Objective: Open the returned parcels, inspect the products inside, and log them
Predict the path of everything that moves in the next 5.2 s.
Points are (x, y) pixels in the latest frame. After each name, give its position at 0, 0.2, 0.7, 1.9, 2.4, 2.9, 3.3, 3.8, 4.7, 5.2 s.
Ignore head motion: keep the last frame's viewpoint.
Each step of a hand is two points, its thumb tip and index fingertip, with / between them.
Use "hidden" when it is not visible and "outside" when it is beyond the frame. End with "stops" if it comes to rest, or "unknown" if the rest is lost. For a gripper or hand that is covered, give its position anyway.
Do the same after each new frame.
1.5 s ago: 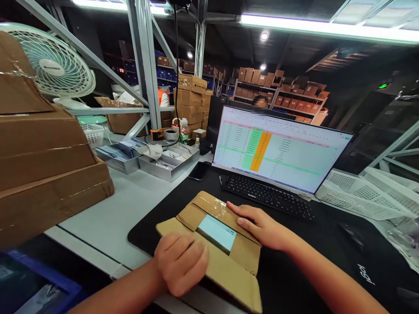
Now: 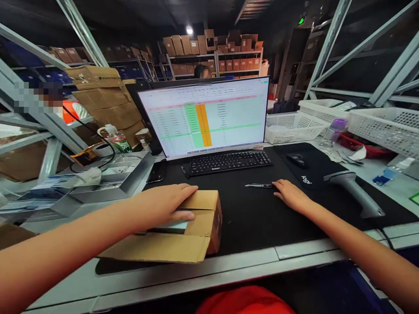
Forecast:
small brown cardboard parcel: (180, 227) (184, 225) (183, 228) (182, 217) (185, 213) (179, 220) (174, 216) (182, 219) (171, 256) (138, 244)
light blue product box: (174, 226) (174, 226) (174, 226) (161, 211) (153, 215) (129, 227) (129, 227) (129, 227) (132, 226) (237, 163)
slim black utility knife: (259, 185) (263, 186) (229, 205) (183, 257) (211, 207) (246, 191) (263, 184) stops
left hand: (193, 213)/(196, 189) (197, 199)/(195, 191) (196, 201)/(193, 192) (153, 195)/(148, 206) (127, 204)/(135, 192) (125, 220)/(145, 213) (129, 194)/(132, 180) (133, 202)/(139, 197) (100, 255)/(105, 227) unknown
right hand: (276, 193)/(272, 186) (277, 192)/(272, 192) (249, 202)/(236, 196) (222, 244)/(193, 244) (239, 210)/(219, 205) (260, 184)/(257, 182) (202, 211)/(187, 206) (202, 227)/(216, 229) (198, 190)/(199, 158) (267, 160)/(262, 157)

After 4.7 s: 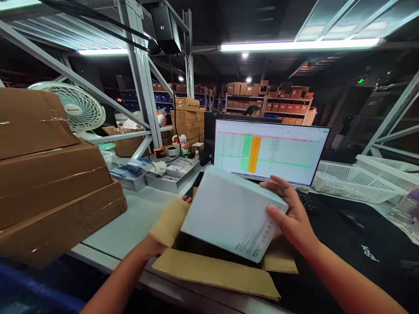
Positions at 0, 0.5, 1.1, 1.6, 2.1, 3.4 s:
small brown cardboard parcel: (216, 262) (195, 235) (172, 208) stops
light blue product box: (232, 214) (298, 197) (292, 250) (267, 221) (252, 211) (253, 220)
gray handheld barcode scanner: outside outside outside outside (411, 261) outside
right hand: (268, 207)/(270, 181) (327, 205)/(319, 199) (326, 255)/(319, 247) outside (391, 259)/(413, 279) (362, 229)/(375, 223)

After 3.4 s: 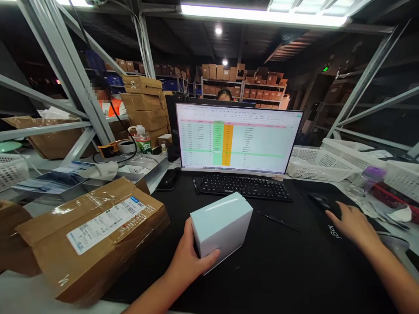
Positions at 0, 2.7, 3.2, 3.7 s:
right hand: (329, 211)/(338, 203) (280, 195)/(277, 190) (267, 190)/(266, 187) (286, 188)/(289, 182)

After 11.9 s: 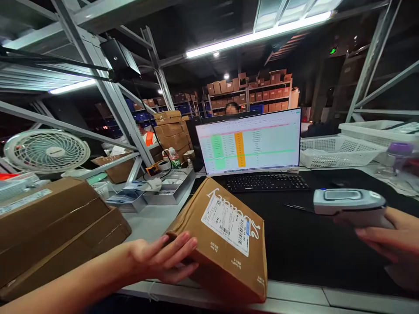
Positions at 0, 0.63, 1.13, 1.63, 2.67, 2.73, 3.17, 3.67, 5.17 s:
slim black utility knife: (299, 208) (299, 208) (299, 208) (299, 208) (180, 196) (181, 195) (199, 193) (232, 182) (214, 179)
brown cardboard parcel with numbered sticker: (223, 240) (221, 236) (203, 222) (207, 209) (202, 212) (202, 212) (200, 211) (207, 209) (205, 222)
left hand: (186, 253)/(198, 262) (180, 246)/(197, 249) (163, 253)/(187, 205) (187, 214)/(198, 194) (197, 223)/(194, 210) (196, 222)/(194, 211) (198, 218)/(192, 212) (199, 208)/(194, 199) (188, 258)/(191, 236)

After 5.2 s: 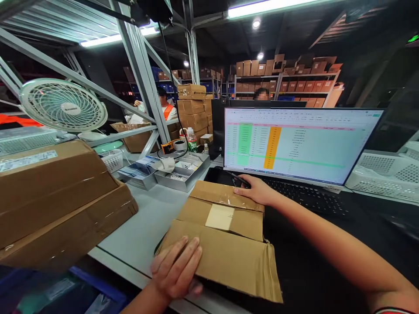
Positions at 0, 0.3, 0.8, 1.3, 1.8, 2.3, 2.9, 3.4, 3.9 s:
slim black utility knife: (240, 181) (249, 172) (260, 186) (272, 200) (297, 187) (211, 312) (223, 282) (237, 262) (246, 239)
brown cardboard parcel with numbered sticker: (223, 235) (222, 233) (218, 225) (217, 231) (193, 235) (214, 228) (202, 236) (197, 235) hidden
left hand: (198, 285)/(204, 249) (207, 284)/(209, 251) (227, 207)/(229, 184) (221, 199)/(228, 190) (193, 204)/(176, 185) (205, 211)/(184, 211) (180, 212)/(175, 206) (172, 241)/(175, 234) unknown
right hand: (235, 190)/(235, 181) (246, 178)/(243, 174) (285, 219)/(274, 207) (288, 202)/(279, 196) (299, 193)/(297, 183) (250, 309)/(218, 289) (259, 284)/(234, 263) (244, 271)/(225, 255) (258, 246)/(246, 233)

